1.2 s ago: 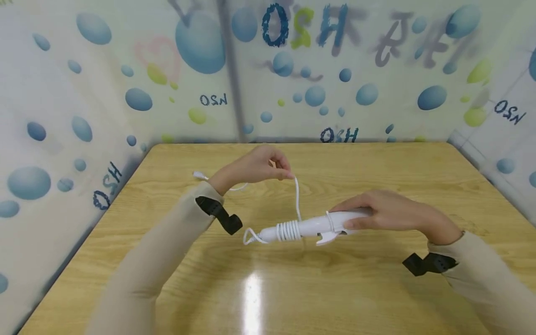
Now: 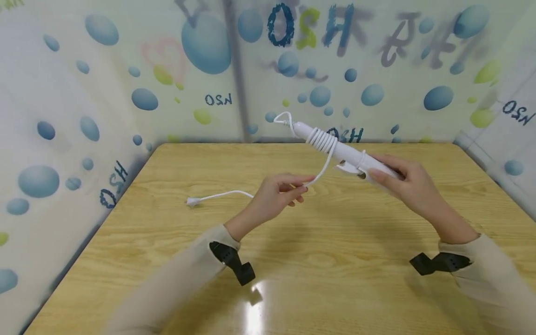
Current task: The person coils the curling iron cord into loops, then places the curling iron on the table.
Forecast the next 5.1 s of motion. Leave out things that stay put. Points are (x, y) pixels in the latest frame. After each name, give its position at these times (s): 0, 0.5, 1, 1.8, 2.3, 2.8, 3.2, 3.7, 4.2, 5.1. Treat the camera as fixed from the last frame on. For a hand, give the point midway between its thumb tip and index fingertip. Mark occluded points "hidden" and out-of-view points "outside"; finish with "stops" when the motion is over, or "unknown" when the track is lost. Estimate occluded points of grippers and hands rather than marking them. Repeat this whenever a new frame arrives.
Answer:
white curling iron with cord: (345, 154) (337, 172) (340, 183) (331, 215) (315, 235) (319, 193) (333, 164) (337, 174) (345, 183) (324, 222)
left hand: (307, 184) (297, 177) (286, 187) (284, 182) (287, 178) (292, 181) (296, 197) (302, 196) (280, 185) (297, 159)
right hand: (366, 164) (361, 178) (363, 185) (356, 211) (333, 225) (335, 195) (353, 173) (360, 180) (370, 184) (346, 213)

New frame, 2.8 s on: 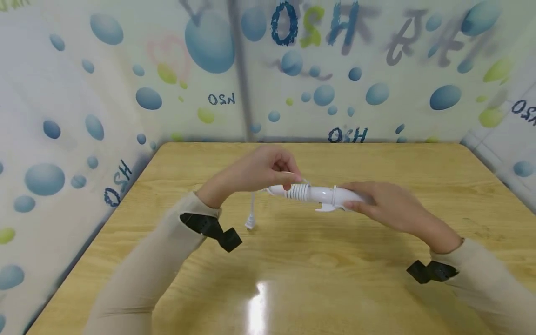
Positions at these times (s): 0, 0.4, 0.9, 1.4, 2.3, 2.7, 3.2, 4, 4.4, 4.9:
white curling iron with cord: (322, 195) (336, 165) (340, 175) (348, 184) (327, 223) (337, 187) (350, 160) (344, 196) (344, 215) (343, 239)
left hand: (295, 182) (299, 198) (304, 197) (283, 185) (300, 160) (311, 162) (310, 183) (304, 200) (309, 206) (296, 206)
right hand: (338, 196) (356, 174) (364, 181) (374, 186) (349, 215) (354, 189) (369, 169) (365, 196) (368, 210) (372, 228)

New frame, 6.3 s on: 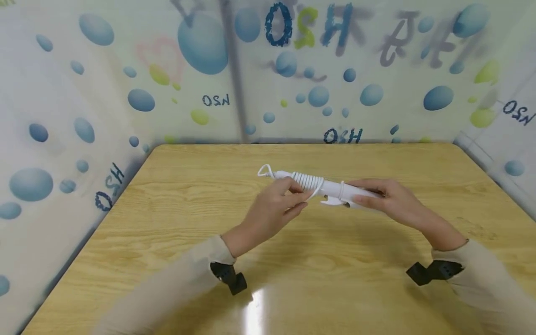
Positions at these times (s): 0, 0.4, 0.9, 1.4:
white curling iron with cord: (330, 189) (319, 197) (313, 198) (312, 201)
left hand: (305, 198) (294, 202) (289, 210) (278, 192)
right hand: (346, 190) (331, 194) (323, 196) (323, 197)

